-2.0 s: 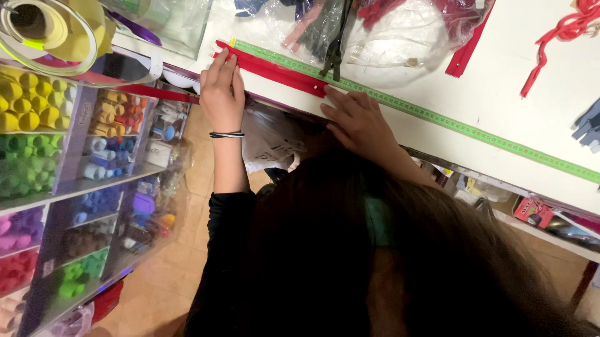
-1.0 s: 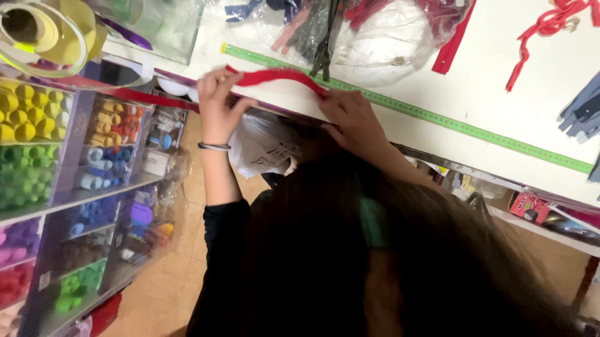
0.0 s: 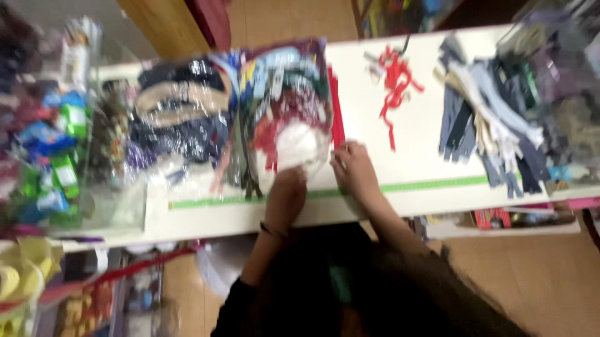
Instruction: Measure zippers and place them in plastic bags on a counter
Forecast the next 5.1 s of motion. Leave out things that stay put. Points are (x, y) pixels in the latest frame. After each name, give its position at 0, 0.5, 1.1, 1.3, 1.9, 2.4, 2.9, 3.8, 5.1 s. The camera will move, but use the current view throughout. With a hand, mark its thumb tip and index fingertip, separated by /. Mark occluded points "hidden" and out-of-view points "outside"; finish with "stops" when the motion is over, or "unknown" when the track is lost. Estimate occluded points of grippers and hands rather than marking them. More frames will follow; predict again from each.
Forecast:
red zipper: (337, 110) (340, 154) (359, 147) (359, 139) (354, 148) (308, 195) (212, 218) (207, 207) (289, 137)
red zipper: hidden hidden hidden (357, 121) (344, 136) stops
left hand: (300, 182)/(304, 177) (335, 170)/(337, 169) (358, 156)/(347, 164) (357, 130)/(349, 139) (372, 149)/(356, 124) (283, 179)/(285, 162) (177, 217)/(156, 212) (178, 223)/(171, 214) (265, 174)/(267, 176)
right hand: (333, 159)/(332, 152) (330, 200)/(331, 194) (355, 178)/(357, 180) (363, 171)/(367, 176) (364, 183)/(358, 179) (331, 194)/(328, 193) (264, 245)/(241, 228) (260, 235)/(249, 221) (292, 191)/(280, 177)

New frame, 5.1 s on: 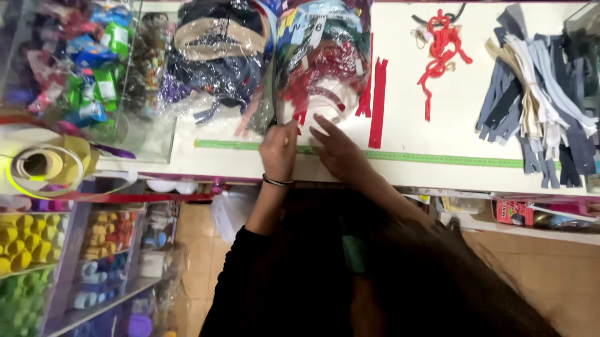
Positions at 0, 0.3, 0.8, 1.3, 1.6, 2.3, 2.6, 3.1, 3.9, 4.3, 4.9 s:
red zipper: (378, 103) (378, 103) (380, 100) (358, 141) (296, 158) (236, 161) (233, 155) (231, 153) (280, 144) (325, 85) hidden
left hand: (295, 124)/(297, 126) (319, 113)/(326, 105) (328, 129)/(325, 125) (348, 154)/(352, 144) (260, 161)/(260, 152) (203, 164)/(193, 162) (198, 160)/(196, 156) (197, 156)/(195, 152) (251, 169)/(254, 168) (314, 121)/(315, 119) (324, 130)/(326, 123)
right hand: (319, 145)/(311, 128) (323, 138)/(321, 118) (385, 130)/(390, 110) (366, 138)/(367, 136) (322, 146)/(323, 147) (276, 185)/(272, 175) (280, 185)/(272, 175) (280, 185)/(275, 173) (311, 172)/(312, 170) (325, 129)/(329, 126) (364, 128)/(360, 118)

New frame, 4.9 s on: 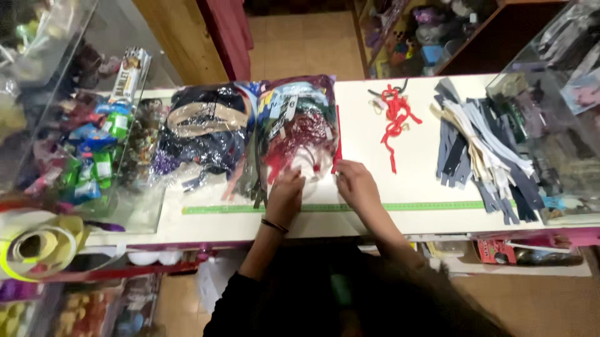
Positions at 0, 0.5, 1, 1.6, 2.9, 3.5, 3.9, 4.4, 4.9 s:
red zipper: (337, 145) (378, 180) (329, 172) (255, 209) (245, 208) (296, 149) hidden hidden hidden
left hand: (303, 184)/(305, 178) (329, 190)/(327, 185) (313, 197)/(313, 193) (217, 222)/(218, 222) (216, 225)/(211, 229) (297, 183)/(289, 164) (292, 197)/(290, 187) (287, 195)/(289, 188) (302, 203)/(302, 198)
right hand: (337, 180)/(333, 171) (337, 194)/(339, 194) (316, 193)/(318, 193) (279, 212)/(278, 211) (275, 235)/(275, 231) (305, 179)/(299, 165) (278, 169)/(273, 146) (271, 161)/(279, 130) (333, 197)/(333, 184)

